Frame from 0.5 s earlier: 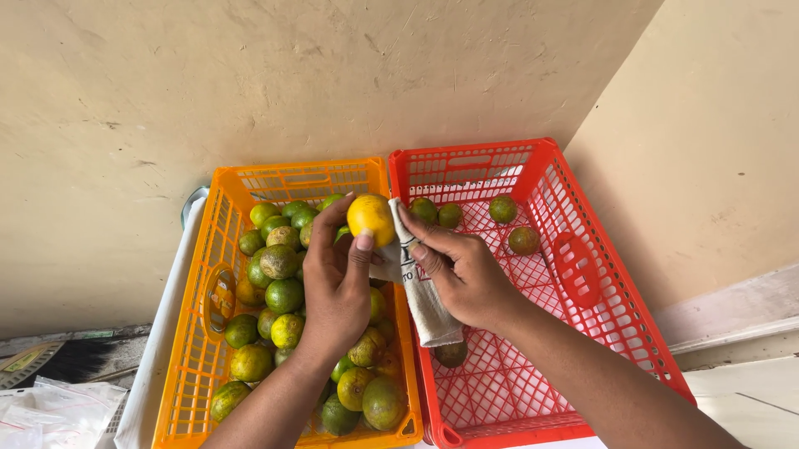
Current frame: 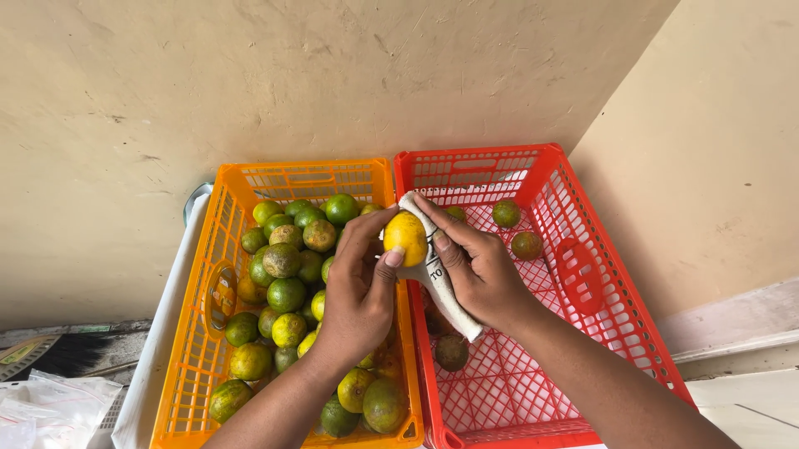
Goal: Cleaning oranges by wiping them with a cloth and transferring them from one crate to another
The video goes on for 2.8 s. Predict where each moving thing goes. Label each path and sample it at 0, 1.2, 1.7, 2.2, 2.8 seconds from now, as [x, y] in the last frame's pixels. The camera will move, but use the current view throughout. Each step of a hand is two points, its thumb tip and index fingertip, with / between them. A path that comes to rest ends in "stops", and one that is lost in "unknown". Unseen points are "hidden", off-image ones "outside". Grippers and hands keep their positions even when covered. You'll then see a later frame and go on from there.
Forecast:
left hand: [390, 244]/[394, 205] [421, 265]/[396, 220] [410, 261]/[408, 215] [403, 255]/[410, 218] [409, 249]/[394, 217]
right hand: [437, 236]/[415, 193] [433, 252]/[412, 210] [439, 240]/[420, 195] [438, 240]/[429, 195] [434, 232]/[414, 198]

